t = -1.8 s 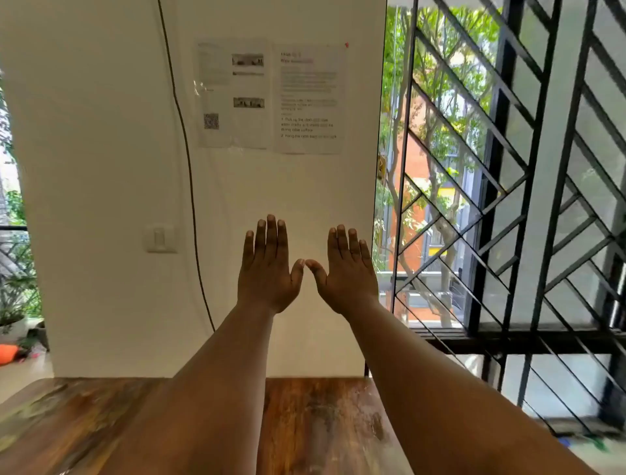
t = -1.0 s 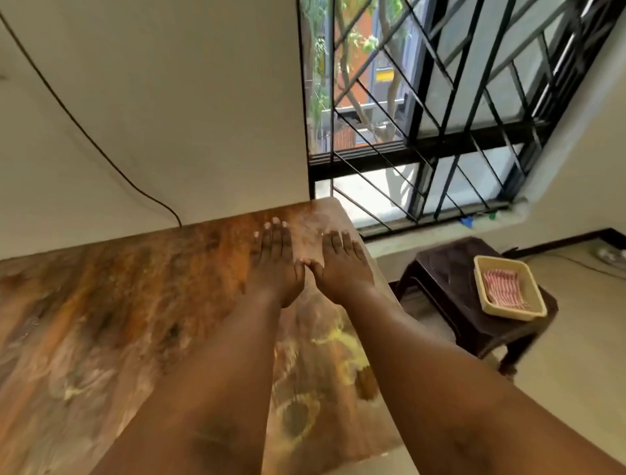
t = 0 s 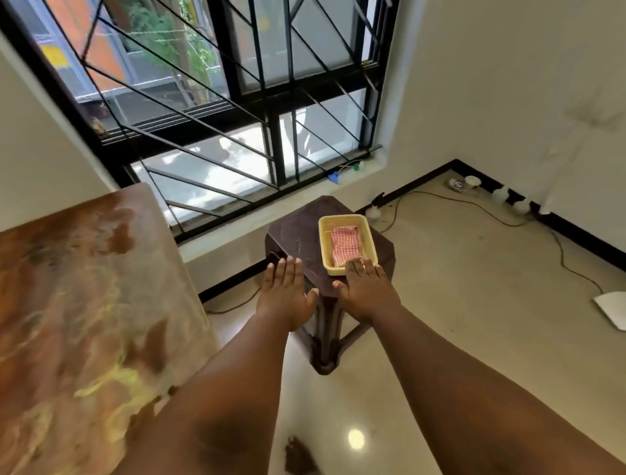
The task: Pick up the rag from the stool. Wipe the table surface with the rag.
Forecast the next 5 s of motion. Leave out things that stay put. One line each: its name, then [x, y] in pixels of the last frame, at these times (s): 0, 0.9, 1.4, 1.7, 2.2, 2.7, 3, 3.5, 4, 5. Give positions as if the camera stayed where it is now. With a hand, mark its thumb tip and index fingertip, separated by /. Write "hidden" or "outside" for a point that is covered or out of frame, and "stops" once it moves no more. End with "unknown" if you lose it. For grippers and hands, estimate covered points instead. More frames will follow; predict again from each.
red and white checkered rag: [346, 245] [346, 245] [346, 245] [346, 243] [345, 241] [282, 246] [196, 322] [159, 418] [178, 385] [189, 332]
left hand: [313, 285]/[296, 257] [327, 247]/[318, 228] [331, 252]/[321, 234] [325, 253]/[314, 237] [309, 237]/[295, 220] [261, 254]/[238, 232] [175, 372]/[136, 347] outside outside [154, 408]/[80, 412]
right hand: [337, 279]/[349, 257] [327, 247]/[334, 235] [331, 253]/[341, 234] [335, 260]/[340, 239] [335, 228]/[334, 232] [273, 226]/[268, 233] [166, 316]/[157, 318] [164, 453]/[138, 448] [181, 415]/[158, 409] [202, 340]/[187, 348]

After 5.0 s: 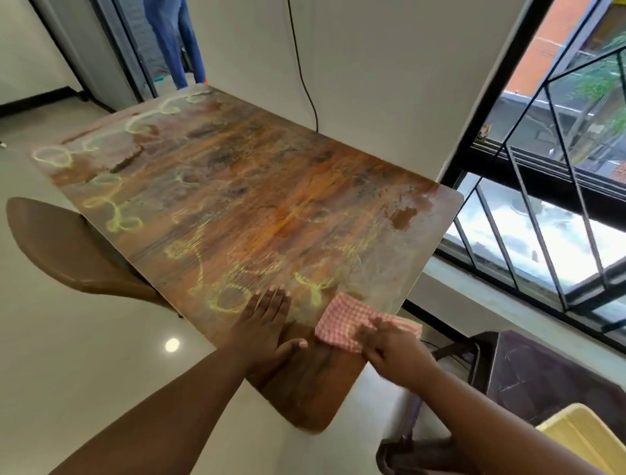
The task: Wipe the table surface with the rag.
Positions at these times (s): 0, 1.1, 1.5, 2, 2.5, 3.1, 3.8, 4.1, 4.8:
red and white checkered rag: [364, 324] [380, 298] [375, 303] [400, 279] [415, 258] [423, 226] [389, 237] [412, 258] [437, 202]
left hand: [304, 340]/[287, 289] [324, 302]/[309, 259] [336, 286]/[319, 247] [358, 252]/[334, 222] [373, 246]/[352, 216] [373, 237]/[347, 210] [363, 248]/[336, 223] [364, 249]/[336, 220] [366, 227]/[340, 202]
right hand: [364, 344]/[351, 333] [380, 312]/[369, 301] [378, 324]/[365, 315] [403, 294]/[395, 293] [417, 271]/[413, 269] [417, 236]/[411, 230] [373, 251]/[363, 243] [409, 279]/[403, 276] [422, 208]/[419, 205]

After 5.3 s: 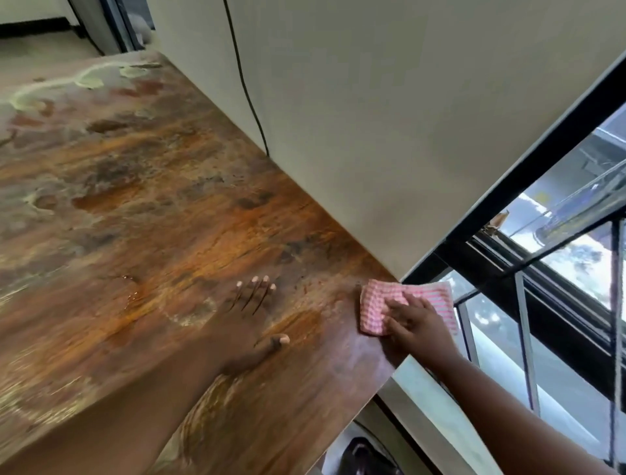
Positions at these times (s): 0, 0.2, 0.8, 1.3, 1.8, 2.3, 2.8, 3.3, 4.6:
red and white checkered rag: [406, 309] [385, 324] [374, 307] [350, 261] [341, 264] [296, 290] [267, 326] [196, 398] [85, 399]
left hand: [286, 337]/[271, 282] [293, 327]/[275, 273] [294, 309]/[272, 260] [283, 301]/[257, 258] [270, 315]/[241, 271] [223, 337]/[188, 291] [113, 403]/[79, 347] [45, 451]/[15, 380] outside
right hand: [385, 320]/[384, 309] [368, 349]/[361, 337] [366, 328]/[353, 317] [337, 274]/[333, 268] [330, 283]/[320, 279] [282, 316]/[269, 305] [249, 354]/[241, 340] [184, 439]/[167, 429] [48, 442]/[38, 422]

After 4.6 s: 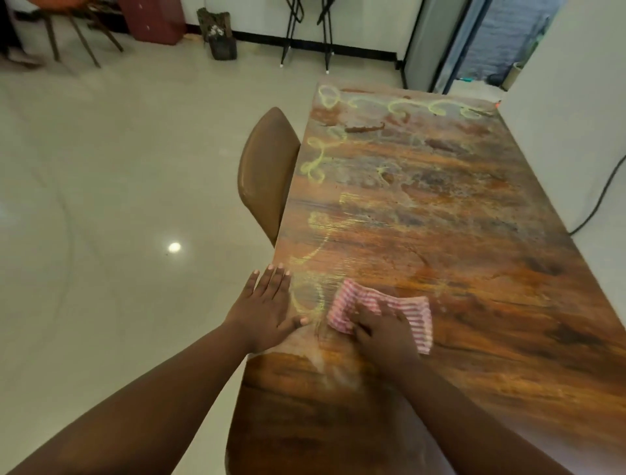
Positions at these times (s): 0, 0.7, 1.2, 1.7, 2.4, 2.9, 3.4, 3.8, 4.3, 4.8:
red and white checkered rag: [379, 315] [289, 334] [297, 304] [367, 360] [347, 295] [344, 291] [369, 290] [366, 296] [457, 290] [510, 297]
left hand: [307, 316]/[287, 267] [269, 315]/[245, 271] [272, 323]/[250, 277] [289, 311]/[274, 265] [277, 313]/[265, 267] [274, 298]/[259, 253] [298, 298]/[284, 251] [350, 283]/[332, 242] [447, 271]/[423, 232] [476, 277]/[446, 237]
right hand: [352, 322]/[346, 306] [267, 359]/[258, 348] [270, 319]/[264, 302] [338, 394]/[330, 381] [325, 307]/[321, 299] [323, 305]/[318, 296] [349, 306]/[342, 290] [350, 314]/[338, 299] [444, 302]/[426, 290] [492, 313]/[476, 302]

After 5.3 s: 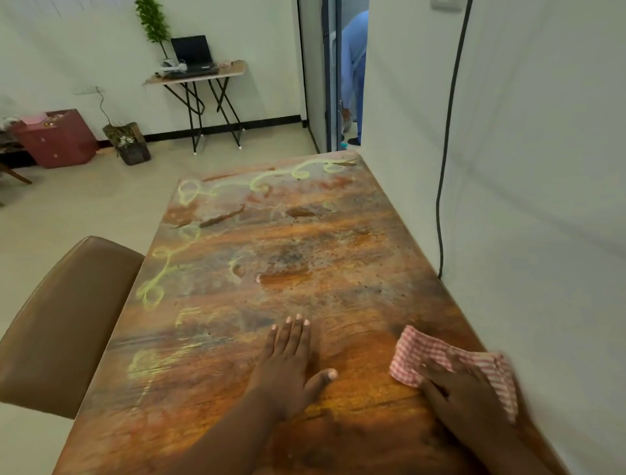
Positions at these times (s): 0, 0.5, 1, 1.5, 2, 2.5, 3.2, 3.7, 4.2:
red and white checkered rag: [452, 370] [452, 337] [413, 332] [316, 338] [263, 364] [192, 389] [116, 412] outside [89, 464]
left hand: [336, 371]/[307, 317] [349, 371]/[322, 319] [289, 374]/[262, 327] [244, 401]/[219, 346] [140, 427]/[137, 367] [70, 460]/[89, 382] [97, 390]/[115, 332] [80, 408]/[126, 340] [78, 383]/[119, 323]
right hand: [420, 385]/[411, 364] [427, 343]/[424, 332] [390, 345]/[382, 331] [294, 347]/[293, 337] [234, 358]/[241, 353] [161, 386]/[174, 371] [68, 428]/[87, 409] outside [72, 443]/[100, 414]

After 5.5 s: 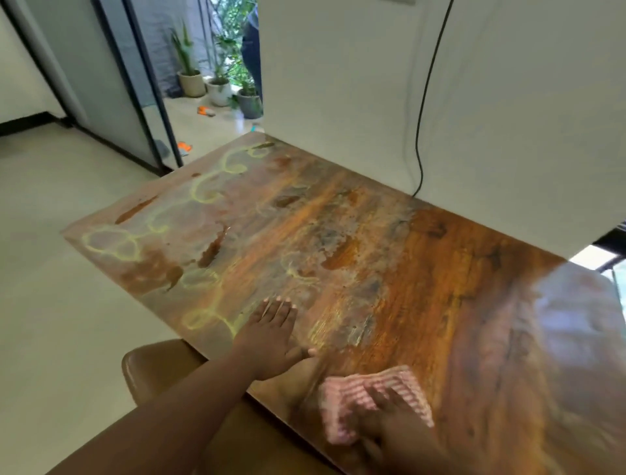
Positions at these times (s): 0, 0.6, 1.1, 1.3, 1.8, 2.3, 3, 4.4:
red and white checkered rag: [376, 403] [384, 391] [374, 345] [370, 309] [377, 286] [387, 295] [408, 252] [417, 207]
left hand: [315, 350]/[297, 300] [314, 347]/[309, 297] [315, 326]/[305, 284] [327, 311]/[314, 275] [347, 292]/[332, 255] [335, 289]/[324, 252] [349, 254]/[335, 221] [346, 222]/[345, 220]
right hand: [375, 401]/[364, 377] [351, 401]/[345, 383] [351, 359]/[340, 345] [343, 309]/[339, 294] [350, 287]/[347, 275] [360, 294]/[358, 279] [390, 256]/[385, 257] [401, 208]/[395, 207]

